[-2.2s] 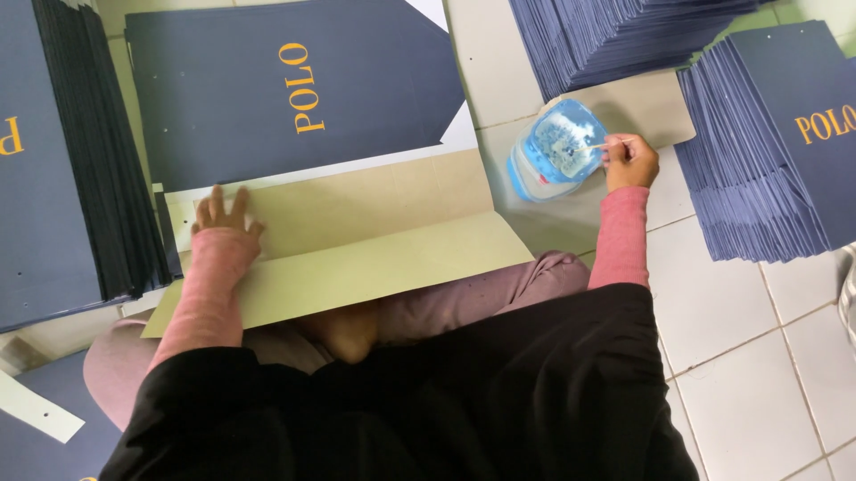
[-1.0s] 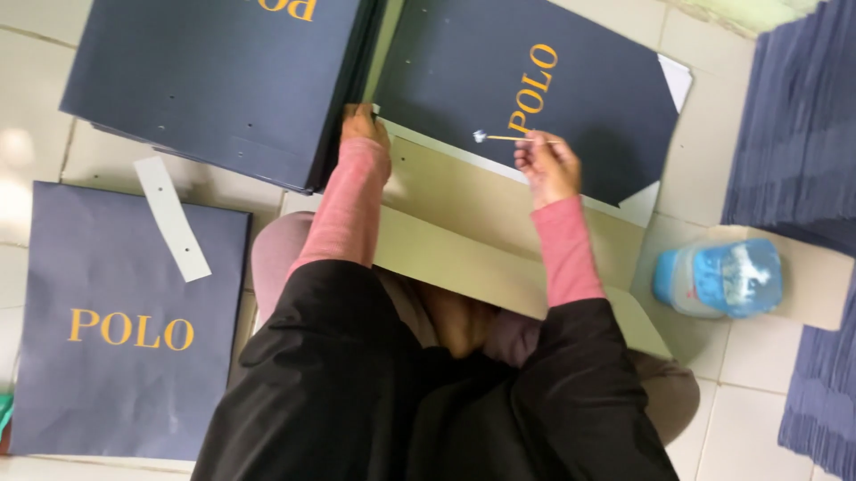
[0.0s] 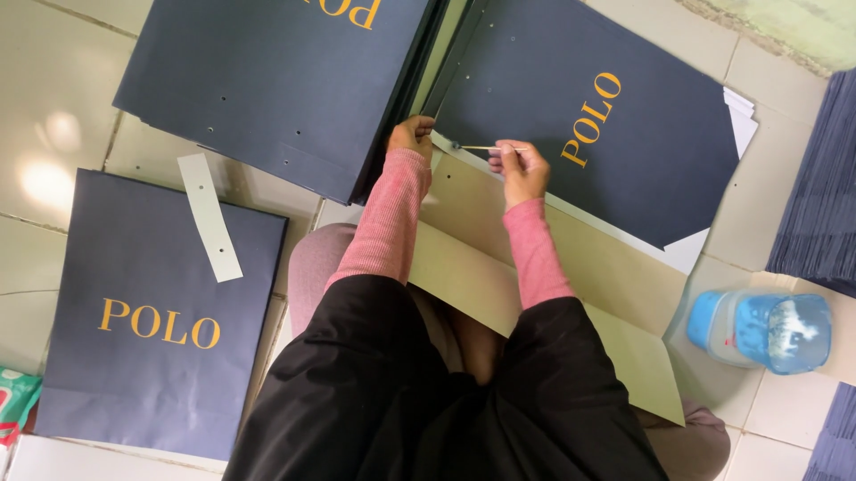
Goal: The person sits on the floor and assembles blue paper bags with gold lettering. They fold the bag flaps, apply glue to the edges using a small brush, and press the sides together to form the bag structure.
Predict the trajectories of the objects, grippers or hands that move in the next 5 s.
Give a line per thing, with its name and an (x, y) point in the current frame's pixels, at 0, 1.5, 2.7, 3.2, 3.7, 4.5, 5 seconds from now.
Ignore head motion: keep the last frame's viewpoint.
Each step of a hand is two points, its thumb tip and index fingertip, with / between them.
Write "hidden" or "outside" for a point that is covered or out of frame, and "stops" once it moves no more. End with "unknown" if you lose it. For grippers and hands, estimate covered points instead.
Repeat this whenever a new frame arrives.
small wooden glue brush: (481, 148) (480, 143) (473, 137) (475, 147) (457, 129) (466, 134) (492, 150)
left hand: (429, 139)/(437, 125) (428, 142)/(427, 115) (426, 138)/(422, 115) (422, 135)/(420, 116) (420, 132)/(422, 116) (421, 133)/(421, 115) (441, 148)/(425, 108)
right hand: (505, 145)/(499, 142) (501, 138)/(495, 136) (489, 134)/(483, 130) (491, 142)/(487, 142) (475, 124)/(468, 122) (483, 128)/(477, 126) (504, 144)/(501, 140)

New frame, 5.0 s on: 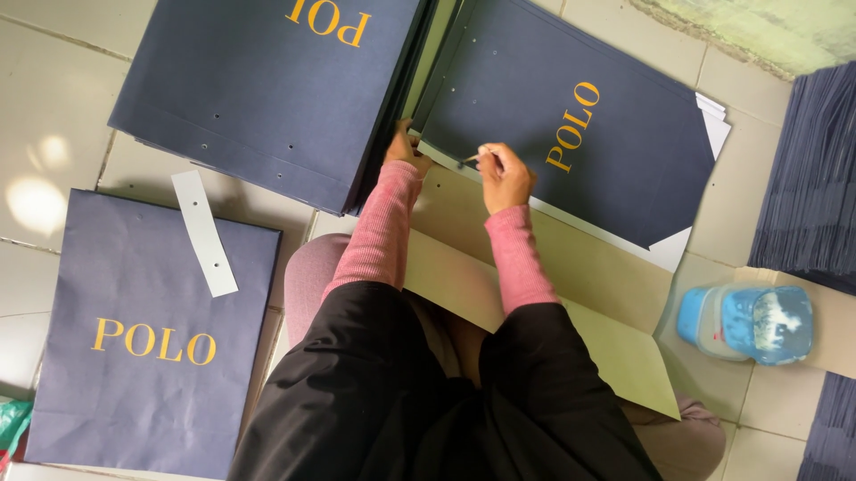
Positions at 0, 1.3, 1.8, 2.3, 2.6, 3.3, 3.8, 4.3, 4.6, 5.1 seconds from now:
small wooden glue brush: (473, 158) (791, 347) (793, 348) (795, 357) (810, 360) (568, 197) (498, 165) (540, 186) (520, 176) (505, 172)
left hand: (425, 158)/(408, 120) (425, 166)/(413, 118) (422, 166)/(414, 117) (421, 168)/(411, 120) (421, 168)/(408, 124) (438, 161)/(424, 129) stops
right hand: (484, 151)/(481, 148) (801, 366)/(787, 355) (800, 360)/(792, 351) (802, 364)/(796, 356) (837, 375)/(832, 370) (596, 192)/(591, 192) (521, 155)/(515, 156) (561, 175)/(557, 178) (539, 165)/(535, 167) (524, 161)/(518, 163)

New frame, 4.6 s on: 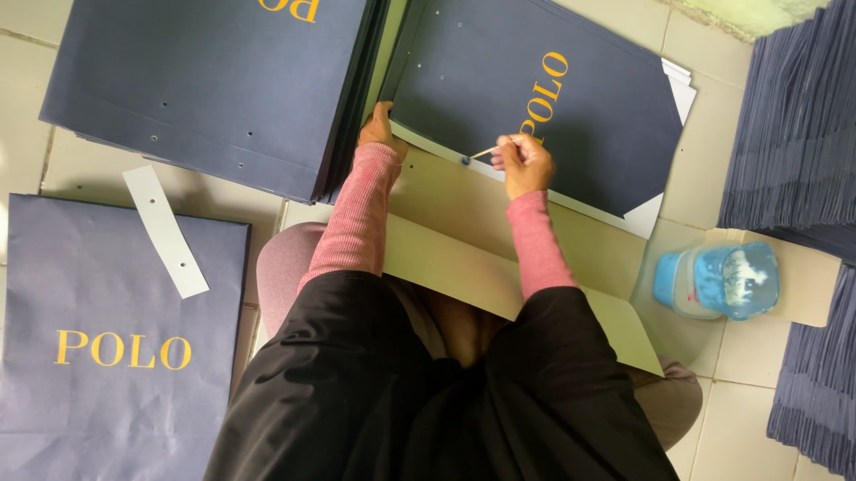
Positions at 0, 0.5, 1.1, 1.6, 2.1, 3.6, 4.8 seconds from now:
small wooden glue brush: (486, 152) (471, 149) (470, 142) (485, 147) (466, 136) (573, 189) (743, 291)
left hand: (397, 144)/(393, 110) (396, 143)/(392, 110) (396, 143)/(391, 109) (394, 141)/(390, 107) (394, 140)/(388, 105) (399, 136)/(387, 101) (402, 171)/(405, 122)
right hand: (504, 140)/(500, 142) (489, 137)/(483, 139) (489, 131)/(483, 132) (505, 138)/(499, 139) (485, 125)/(479, 125) (602, 191)/(599, 189) (754, 295)/(748, 288)

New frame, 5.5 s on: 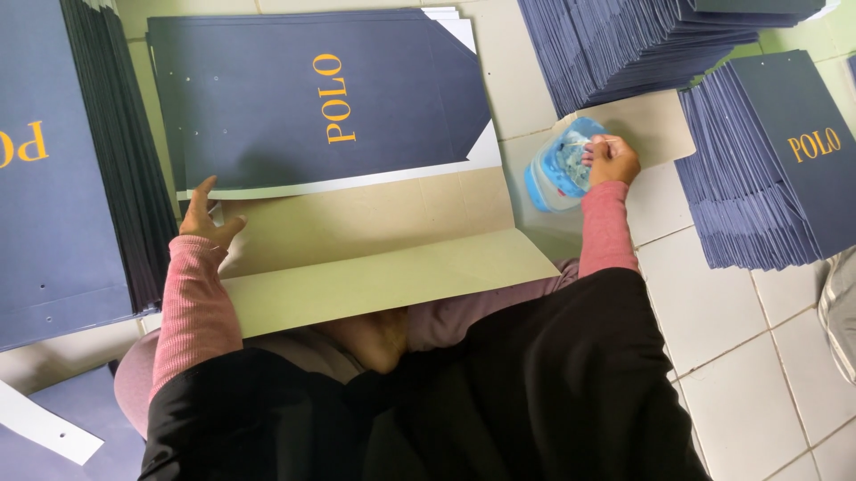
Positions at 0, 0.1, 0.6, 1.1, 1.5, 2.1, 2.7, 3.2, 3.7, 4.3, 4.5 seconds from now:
small wooden glue brush: (588, 143) (593, 144) (586, 145) (584, 149) (584, 148) (623, 140) (432, 148) (351, 159) (358, 163) (333, 162) (318, 164)
left hand: (241, 216)/(214, 175) (240, 217)/(213, 176) (240, 218)/(214, 175) (241, 219)/(215, 175) (242, 219)/(217, 175) (245, 221)/(222, 179) (277, 230)/(283, 188) (278, 237)/(279, 196) stops
right hand: (600, 141)/(592, 139) (607, 139)/(601, 138) (604, 140)/(599, 138) (593, 146)/(587, 143) (591, 144)/(584, 144) (653, 143)/(648, 140) (448, 135)/(445, 137) (360, 141)/(356, 145) (367, 147)/(363, 153) (342, 148)/(335, 152) (331, 149)/(323, 157)

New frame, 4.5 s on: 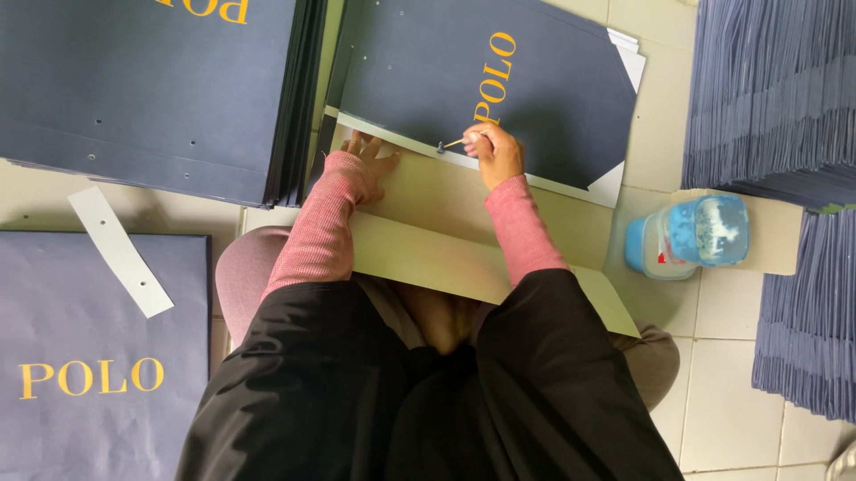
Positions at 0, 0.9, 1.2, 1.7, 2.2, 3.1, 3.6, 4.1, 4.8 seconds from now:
small wooden glue brush: (457, 142) (459, 141) (439, 135) (511, 169) (692, 223) (728, 256) (730, 253) (723, 218) (552, 182)
left hand: (380, 192)/(396, 155) (382, 191)/(396, 154) (380, 192)/(394, 157) (378, 198)/(394, 161) (382, 213)/(404, 167) (385, 205)/(400, 163) stops
right hand: (477, 133)/(466, 137) (468, 134)/(457, 134) (451, 128)/(441, 129) (528, 165)/(517, 167) (723, 235)/(717, 229) (754, 259)/(745, 255) (755, 255)/(750, 251) (761, 227)/(754, 224) (577, 181)/(573, 178)

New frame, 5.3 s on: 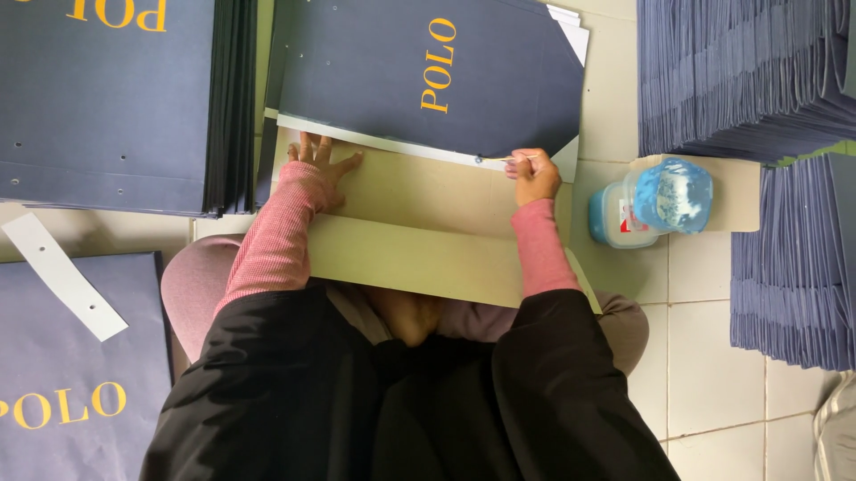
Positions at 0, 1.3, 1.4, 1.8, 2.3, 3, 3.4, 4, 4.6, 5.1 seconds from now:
small wooden glue brush: (500, 159) (510, 156) (528, 161) (546, 164) (452, 144) (538, 162) (556, 168) (438, 145) (529, 172) (529, 172)
right hand: (518, 154)/(515, 152) (530, 149)/(522, 149) (545, 154)/(538, 153) (564, 160)/(555, 159) (468, 137)/(459, 136) (560, 158)/(551, 155) (573, 166)/(563, 165) (455, 141)/(443, 139) (547, 172)/(537, 170) (548, 174)/(538, 169)

